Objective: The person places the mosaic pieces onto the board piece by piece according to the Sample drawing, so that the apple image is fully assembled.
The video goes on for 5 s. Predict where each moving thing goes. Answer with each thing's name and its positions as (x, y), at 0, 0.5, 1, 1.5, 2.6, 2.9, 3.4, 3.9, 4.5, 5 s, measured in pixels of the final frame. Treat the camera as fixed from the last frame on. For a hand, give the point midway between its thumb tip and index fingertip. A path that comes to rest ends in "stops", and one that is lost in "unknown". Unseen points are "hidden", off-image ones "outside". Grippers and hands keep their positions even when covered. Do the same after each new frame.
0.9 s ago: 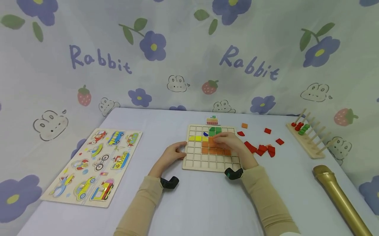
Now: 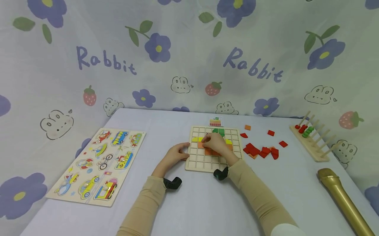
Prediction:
orange square tile: (248, 127) (248, 127) (248, 127) (248, 129) (202, 150) stops
right hand: (198, 145) (209, 137) (247, 127) (247, 130) (198, 152) (198, 153) (199, 152) (238, 144) (269, 150) (270, 151)

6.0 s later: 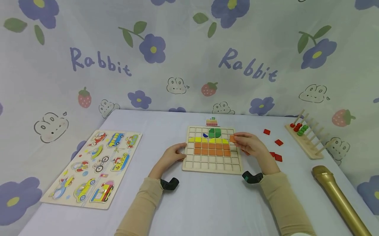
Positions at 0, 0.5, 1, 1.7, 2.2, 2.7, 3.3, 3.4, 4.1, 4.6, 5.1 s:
orange square tile: (233, 138) (196, 142) (191, 144) stops
orange square tile: (248, 154) (248, 154) (248, 154) (248, 153) (248, 152) (247, 155) (226, 149) (217, 150) (190, 150) stops
right hand: (232, 137) (193, 141) (187, 144) (215, 142) (247, 156) (245, 157) (224, 150) (214, 151) (188, 154) stops

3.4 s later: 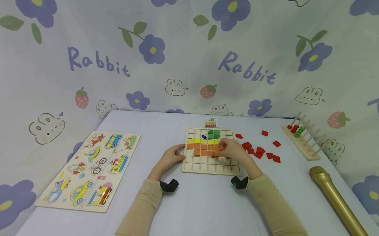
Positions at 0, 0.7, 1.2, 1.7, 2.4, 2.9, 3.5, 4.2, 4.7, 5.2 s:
orange square tile: (217, 151) (190, 152) stops
red square tile: (249, 145) (249, 145) (249, 145) (249, 145) (249, 145) (248, 144) (212, 140) (190, 157) stops
right hand: (214, 152) (187, 155) (187, 155) (189, 153) (248, 140) (244, 143) (211, 138) (187, 156) stops

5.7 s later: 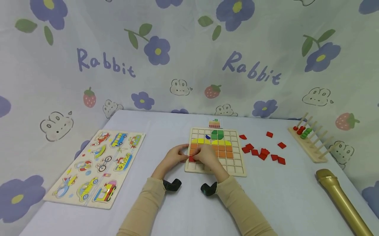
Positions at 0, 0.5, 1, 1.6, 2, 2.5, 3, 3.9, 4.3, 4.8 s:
red square tile: (255, 152) (255, 152) (255, 152) (235, 142) (203, 155) (200, 159) stops
red square tile: (249, 147) (249, 147) (249, 147) (249, 147) (249, 147) (249, 147) (249, 147) (249, 147) (252, 146) (226, 148)
right hand: (189, 159) (223, 141) (254, 154) (233, 146) (200, 158) (196, 161) (195, 161) (248, 145) (250, 147) (225, 146)

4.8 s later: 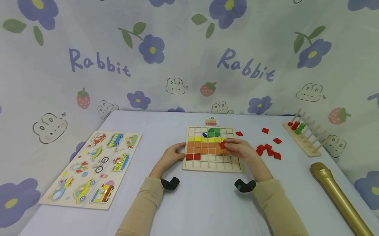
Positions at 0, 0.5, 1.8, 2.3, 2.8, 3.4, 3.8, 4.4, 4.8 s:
red square tile: (223, 145) (205, 157) stops
red square tile: (277, 155) (277, 155) hidden (278, 156) (250, 154) (218, 153) (212, 157) stops
right hand: (222, 144) (203, 155) (255, 148) (276, 154) unknown

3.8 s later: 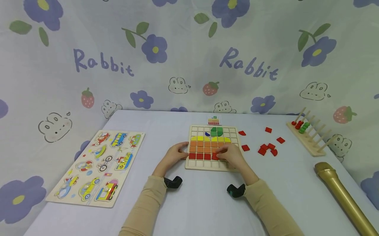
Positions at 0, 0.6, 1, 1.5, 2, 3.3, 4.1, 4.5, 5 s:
red square tile: (246, 147) (245, 148) (245, 148) (246, 145) (225, 156) (222, 157) stops
red square tile: (271, 146) (271, 146) (271, 146) (271, 146) (271, 146) (271, 146) (259, 143) (233, 156) (230, 157)
right hand: (213, 155) (223, 148) (244, 149) (243, 147) (223, 157) unknown

